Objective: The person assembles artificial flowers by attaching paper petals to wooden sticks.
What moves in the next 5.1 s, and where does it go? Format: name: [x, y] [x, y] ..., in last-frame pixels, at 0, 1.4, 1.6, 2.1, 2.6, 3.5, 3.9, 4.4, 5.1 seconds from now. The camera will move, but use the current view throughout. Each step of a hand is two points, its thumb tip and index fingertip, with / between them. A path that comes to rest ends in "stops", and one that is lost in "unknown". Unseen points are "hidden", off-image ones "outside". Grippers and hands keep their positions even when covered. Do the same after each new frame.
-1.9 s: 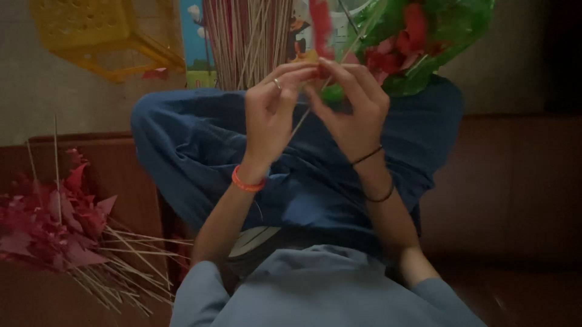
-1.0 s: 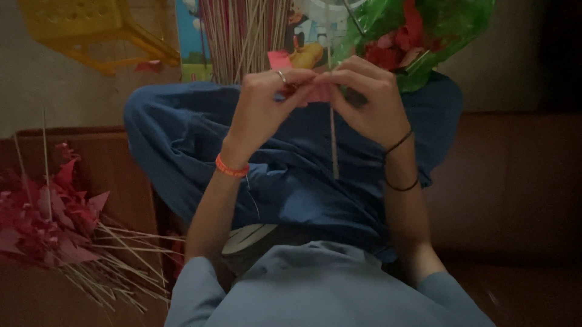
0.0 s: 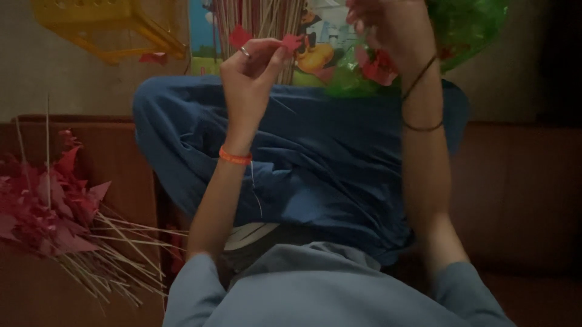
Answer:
thin wooden stick: [375, 23] [363, 106] [364, 101] [351, 109] [361, 107] [356, 108] [348, 106] [351, 112] [354, 122]
red paper petal strip: [277, 43] [265, 41] [269, 36] [299, 65] [314, 76] [302, 3] [310, 6] [323, 19] [328, 29]
left hand: [282, 51]/[284, 43] [269, 41]/[271, 27] [272, 36]/[274, 22] [329, 73]/[333, 55] [328, 71]/[318, 32] [305, 7]/outside [313, 11]/outside [328, 32]/[333, 15] [331, 45]/[334, 24]
right hand: outside/[360, 1] [357, 65]/[343, 58] [358, 59]/[346, 55] [335, 73]/[336, 63] [349, 75]/[347, 72] [352, 115]/[362, 76] [347, 125]/[350, 88] [332, 89]/[356, 41] [343, 80]/[355, 41]

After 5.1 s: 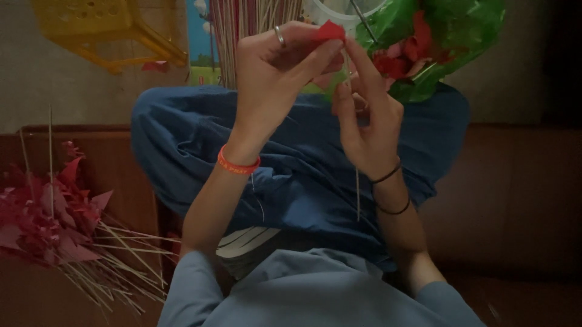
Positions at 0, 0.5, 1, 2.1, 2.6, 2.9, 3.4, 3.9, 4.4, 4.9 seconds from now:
red paper petal strip: [327, 35] [327, 34] [328, 34] [322, 40] [325, 44] [323, 47] [327, 49] [328, 46] [330, 42] [331, 40]
left hand: [330, 50]/[334, 29] [331, 52]/[334, 33] [330, 55]/[335, 35] [323, 60]/[328, 42] [326, 63]/[330, 46] [327, 65]/[329, 47] [330, 68]/[331, 48] [322, 64]/[327, 45] [322, 57]/[327, 37] [327, 62]/[336, 53]
right hand: [342, 85]/[354, 47] [338, 94]/[352, 49] [348, 95]/[353, 55] [343, 91]/[338, 54] [346, 88]/[341, 60] [331, 93]/[352, 52] [342, 94]/[348, 54] [339, 89]/[348, 52] [335, 91]/[349, 56] [341, 95]/[351, 56]

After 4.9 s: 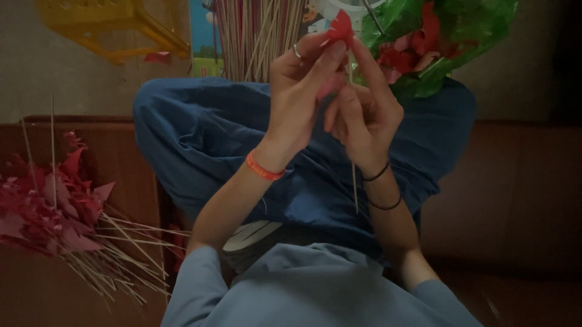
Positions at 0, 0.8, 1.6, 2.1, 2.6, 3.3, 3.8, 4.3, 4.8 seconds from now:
red paper petal strip: [338, 33] [342, 37] [345, 40] [341, 40] [339, 38] [319, 34] [317, 34] [335, 45] [329, 48]
left hand: [333, 56]/[343, 47] [334, 60]/[341, 47] [336, 62]/[346, 48] [331, 62]/[341, 42] [335, 60]/[340, 43] [336, 52]/[326, 34] [332, 64]/[333, 45] [325, 56]/[330, 42] [321, 58]/[327, 47]
right hand: [347, 90]/[359, 50] [356, 96]/[356, 52] [347, 98]/[356, 52] [348, 91]/[362, 48] [352, 92]/[358, 53] [351, 88]/[365, 47] [339, 89]/[349, 57] [337, 91]/[345, 71] [337, 91]/[338, 73]

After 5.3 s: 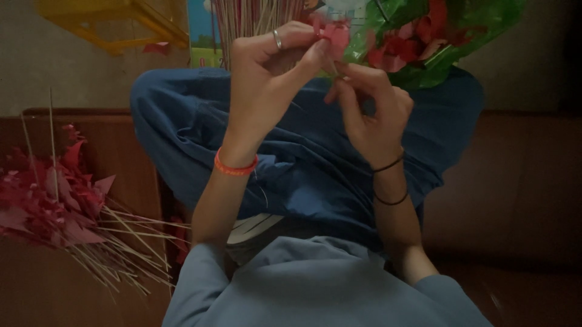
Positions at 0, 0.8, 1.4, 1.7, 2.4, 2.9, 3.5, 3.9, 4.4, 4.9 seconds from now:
thin wooden stick: [352, 104] [353, 109] [354, 120] [356, 125] [361, 125] [364, 131] [360, 132] [359, 138] [361, 136] [353, 128]
red paper petal strip: [331, 34] [341, 35] [340, 37] [322, 37] [334, 45] [332, 62] [323, 51] [327, 55] [332, 49] [332, 51]
left hand: [323, 47]/[329, 37] [321, 55]/[328, 38] [328, 62]/[337, 39] [336, 68]/[328, 17] [331, 61]/[335, 41] [331, 68]/[333, 47] [340, 65]/[339, 25] [343, 70]/[344, 43] [340, 63]/[340, 40] [339, 63]/[340, 51]
right hand: [339, 79]/[341, 58] [340, 81]/[345, 53] [342, 92]/[349, 56] [353, 95]/[354, 56] [357, 88]/[349, 48] [362, 85]/[352, 44] [357, 90]/[344, 51] [346, 105]/[345, 59] [358, 91]/[349, 51] [352, 87]/[349, 44]

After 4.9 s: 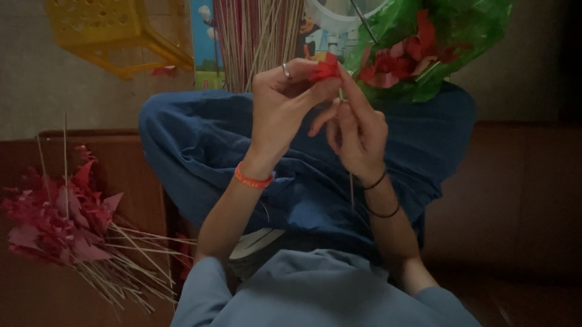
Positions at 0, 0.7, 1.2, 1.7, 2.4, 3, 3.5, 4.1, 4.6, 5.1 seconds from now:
thin wooden stick: [347, 141] [343, 140] [349, 152] [355, 149] [356, 149] [357, 149] [355, 147] [352, 148] [357, 148] [358, 147]
red paper petal strip: [325, 70] [331, 67] [336, 68] [337, 66] [335, 69] [331, 69] [321, 74] [326, 75] [340, 69] [344, 67]
right hand: [344, 102]/[340, 64] [343, 105]/[351, 62] [353, 106]/[361, 63] [360, 107]/[356, 68] [347, 111]/[349, 69] [352, 106]/[344, 67] [335, 107]/[337, 72] [348, 108]/[337, 72] [356, 105]/[348, 70] [360, 102]/[354, 70]

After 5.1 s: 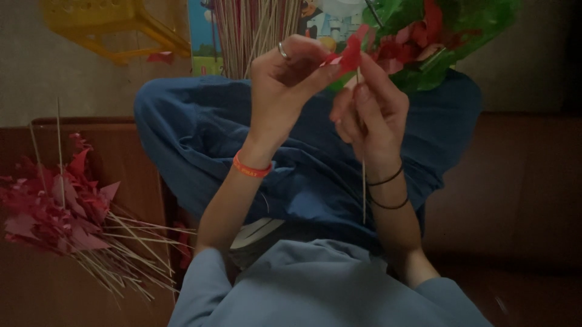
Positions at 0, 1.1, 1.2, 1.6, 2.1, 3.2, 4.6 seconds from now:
thin wooden stick: [362, 139] [346, 133] [346, 133] [345, 129] [352, 126] [352, 139] [353, 147]
red paper petal strip: [349, 55] [288, 55] [297, 64] [313, 57] [305, 59] [317, 64] [326, 80]
left hand: [334, 68]/[332, 56] [330, 77]/[323, 65] [329, 80]/[324, 60] [315, 71]/[317, 54] [323, 71]/[320, 46] [322, 74]/[321, 59] [337, 88]/[333, 73]
right hand: [365, 91]/[360, 58] [336, 93]/[339, 64] [337, 91]/[341, 60] [321, 100]/[342, 59] [335, 96]/[336, 75] [344, 100]/[338, 69] [356, 106]/[341, 72]

